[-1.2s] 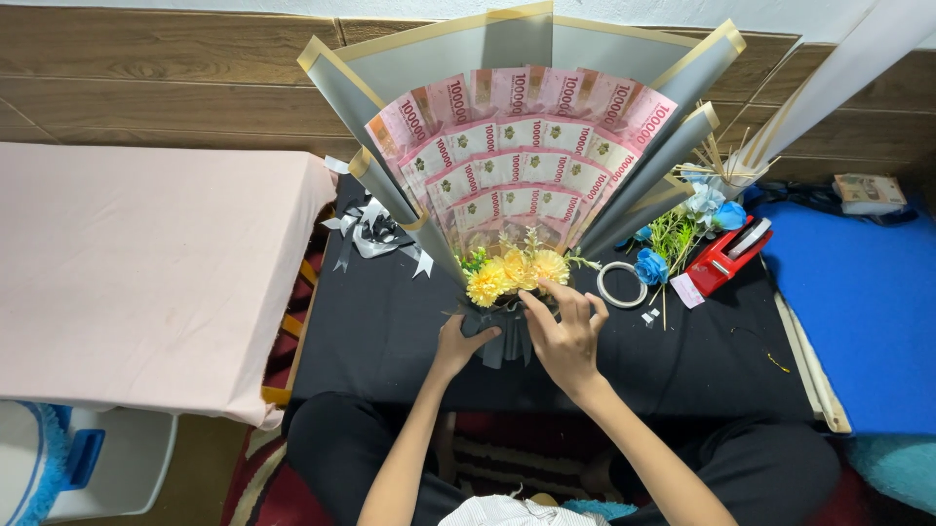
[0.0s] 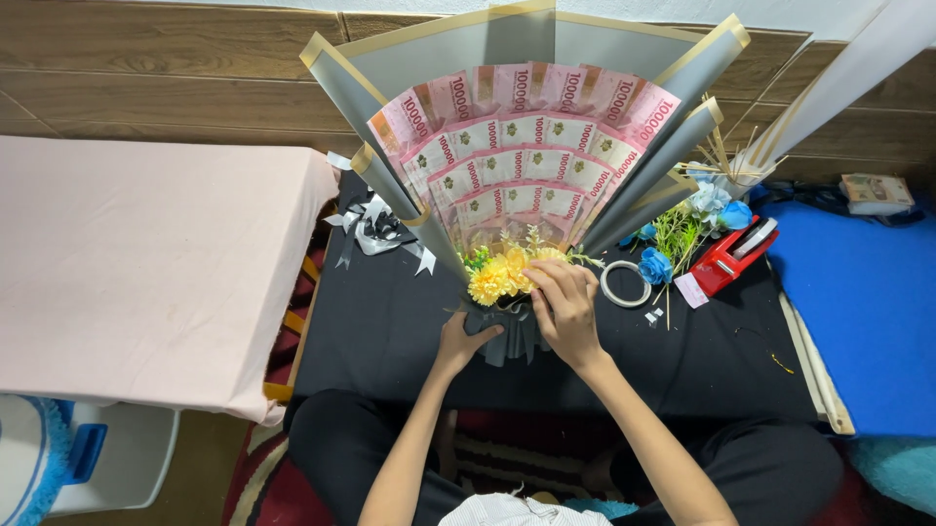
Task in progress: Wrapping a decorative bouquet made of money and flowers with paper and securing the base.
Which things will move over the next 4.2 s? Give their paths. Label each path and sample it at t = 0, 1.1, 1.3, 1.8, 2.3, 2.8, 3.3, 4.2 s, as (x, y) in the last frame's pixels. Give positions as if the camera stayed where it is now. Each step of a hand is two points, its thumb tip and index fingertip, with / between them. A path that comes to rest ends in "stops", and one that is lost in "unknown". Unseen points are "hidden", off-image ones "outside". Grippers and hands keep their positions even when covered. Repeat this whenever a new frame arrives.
right hand: (530, 288)/(524, 272) (521, 296)/(518, 297) (513, 290)/(514, 296) (509, 297)/(516, 288) (506, 292)/(520, 283) (506, 302)/(524, 287) (505, 343)/(502, 321) (492, 337)/(500, 309)

